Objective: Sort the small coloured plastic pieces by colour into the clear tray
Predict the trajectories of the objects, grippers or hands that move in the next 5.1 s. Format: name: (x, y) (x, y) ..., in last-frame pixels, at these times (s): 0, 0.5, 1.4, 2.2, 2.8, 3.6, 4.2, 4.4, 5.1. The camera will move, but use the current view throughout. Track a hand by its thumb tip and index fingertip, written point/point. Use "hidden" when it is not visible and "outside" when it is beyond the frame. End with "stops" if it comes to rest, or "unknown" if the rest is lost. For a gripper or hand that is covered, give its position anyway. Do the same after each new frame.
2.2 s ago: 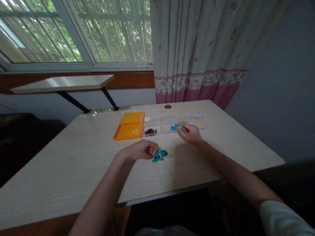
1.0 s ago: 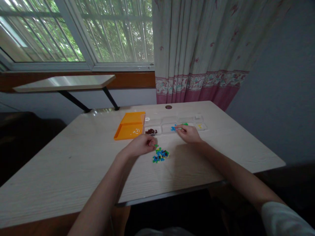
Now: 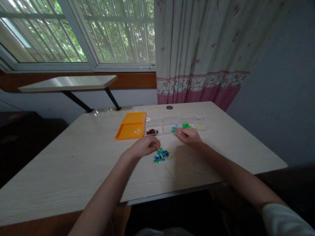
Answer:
small green plastic piece: (173, 132) (174, 130) (180, 128) hidden hidden hidden hidden hidden hidden
small yellow plastic piece: hidden hidden hidden (163, 144) (176, 130) (204, 126) hidden hidden hidden
left hand: (157, 148)/(159, 149) (156, 148)/(158, 150) (155, 145)/(156, 146) (163, 144)/(164, 144) (159, 146)/(160, 147) (157, 146)/(160, 142) (160, 145)/(162, 145) (164, 144)/(165, 144) (164, 145)/(164, 145)
right hand: (175, 133)/(174, 131) (177, 132)/(175, 130) (182, 130)/(180, 129) (167, 145)/(167, 144) (177, 131)/(175, 130) (206, 125)/(205, 126) (174, 139)/(171, 138) (168, 145)/(167, 142) (167, 146)/(165, 144)

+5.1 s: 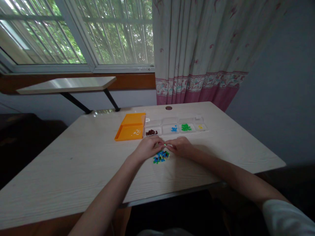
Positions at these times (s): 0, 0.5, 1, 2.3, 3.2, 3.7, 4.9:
small green plastic piece: (165, 145) (174, 135) (174, 135) hidden hidden hidden hidden
small green plastic piece: hidden hidden hidden (166, 143) (179, 127) (187, 122) hidden
small green plastic piece: hidden hidden hidden hidden hidden (159, 148) (165, 145)
left hand: (164, 146)/(164, 146) (158, 153)/(157, 152) (157, 152)/(157, 154) (166, 143)/(166, 146) (160, 148)/(160, 150) (157, 147)/(160, 148) (162, 146)/(163, 145)
right hand: (167, 147)/(165, 144) (174, 136)/(173, 135) (175, 135)/(174, 134) (169, 145)/(167, 144) (180, 129)/(179, 128) (189, 123)/(188, 121) (168, 145)/(167, 144)

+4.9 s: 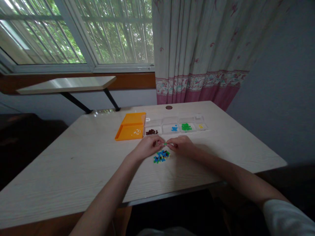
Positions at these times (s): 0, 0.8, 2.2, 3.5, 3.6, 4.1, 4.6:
small green plastic piece: (165, 144) (181, 123) hidden hidden hidden hidden hidden
small green plastic piece: hidden hidden (166, 146) (185, 123) (186, 124) hidden hidden
small blue plastic piece: hidden hidden hidden (163, 146) (163, 146) (164, 141) (167, 140)
left hand: (163, 145)/(163, 145) (154, 150)/(156, 152) (165, 147)/(164, 147) (163, 147)/(164, 147) (163, 146)/(164, 146) (165, 142)/(164, 140) (166, 142)/(164, 141)
right hand: (168, 145)/(167, 144) (183, 126)/(181, 124) (169, 146)/(166, 145) (186, 124)/(185, 123) (187, 124)/(187, 124) (168, 143)/(167, 140) (169, 142)/(167, 140)

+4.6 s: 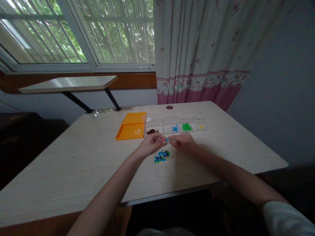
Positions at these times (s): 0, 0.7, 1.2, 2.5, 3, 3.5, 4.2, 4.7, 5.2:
pile of mixed coloured plastic pieces: (162, 156) (162, 156) (162, 156) (162, 156) (162, 156) (162, 156) (162, 156) (163, 156) (167, 150)
small blue plastic piece: (167, 140) (180, 127) (178, 126) hidden hidden hidden hidden hidden hidden
small green plastic piece: hidden hidden hidden (167, 142) (168, 142) (181, 127) (189, 123) hidden hidden
left hand: (166, 142)/(165, 141) (162, 148)/(162, 150) (162, 148)/(160, 150) (166, 142)/(166, 143) (167, 143)/(166, 144) (160, 142)/(161, 142) (160, 157)/(154, 152) (158, 168)/(155, 158) (165, 158)/(158, 155)
right hand: (170, 142)/(168, 139) (181, 128)/(179, 125) (180, 129)/(179, 126) (169, 143)/(168, 143) (169, 143)/(168, 143) (181, 130)/(180, 129) (190, 124)/(189, 123) (170, 164)/(165, 150) (169, 155)/(166, 147)

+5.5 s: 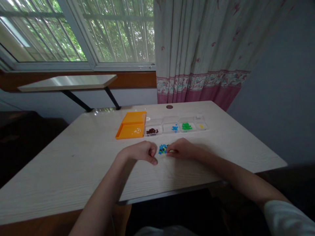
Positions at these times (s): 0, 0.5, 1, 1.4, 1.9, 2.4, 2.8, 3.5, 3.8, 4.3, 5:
small white plastic piece: hidden hidden (167, 141) (162, 135) (158, 132) (145, 126) (136, 131) hidden hidden hidden hidden
small brown plastic piece: hidden hidden hidden hidden hidden (168, 145) (168, 145) (169, 140) (168, 140) (157, 130) (149, 128)
left hand: (158, 164)/(151, 158) (163, 152)/(160, 153) (168, 145)/(168, 144) (163, 135)/(161, 135) (159, 132)/(158, 133) (149, 127)/(148, 129) (135, 131)/(134, 131) (168, 143)/(169, 141) (167, 143)/(168, 141) (157, 133)/(156, 131) (149, 130)/(147, 130)
right hand: (168, 155)/(167, 154) (168, 150)/(165, 149) (169, 145)/(167, 143) (172, 141)/(171, 140) (170, 145)/(169, 145) (169, 147)/(169, 146) (169, 145)/(169, 145) (169, 143)/(168, 141) (168, 143)/(168, 140) (169, 144)/(170, 144) (173, 144)/(172, 143)

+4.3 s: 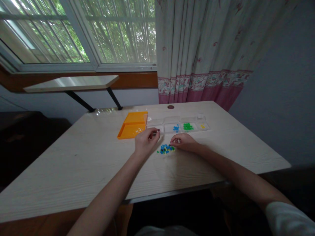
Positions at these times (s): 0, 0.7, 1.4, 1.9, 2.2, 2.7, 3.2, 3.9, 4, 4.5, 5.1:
small brown plastic piece: (158, 130) (150, 128) hidden hidden hidden hidden hidden hidden hidden hidden hidden
small brown plastic piece: hidden (172, 143) (171, 142) (169, 138) (163, 131) (161, 129) (152, 127) hidden hidden hidden hidden
small blue plastic piece: hidden hidden hidden hidden hidden hidden hidden (169, 140) (169, 139) (169, 139) (176, 130)
left hand: (159, 133)/(157, 131) (151, 130)/(149, 130) (169, 146)/(171, 144) (167, 139)/(168, 139) (161, 133)/(161, 131) (159, 132)/(160, 130) (152, 130)/(152, 128) (170, 143)/(170, 143) (170, 143)/(170, 143) (168, 140)/(167, 141) (159, 155)/(158, 154)
right hand: (171, 144)/(172, 144) (175, 144)/(174, 143) (172, 141)/(172, 142) (172, 139)/(171, 139) (174, 144)/(174, 145) (174, 143)/(174, 143) (172, 143)/(171, 143) (170, 141)/(167, 141) (170, 141)/(167, 141) (170, 139)/(169, 139) (176, 131)/(175, 131)

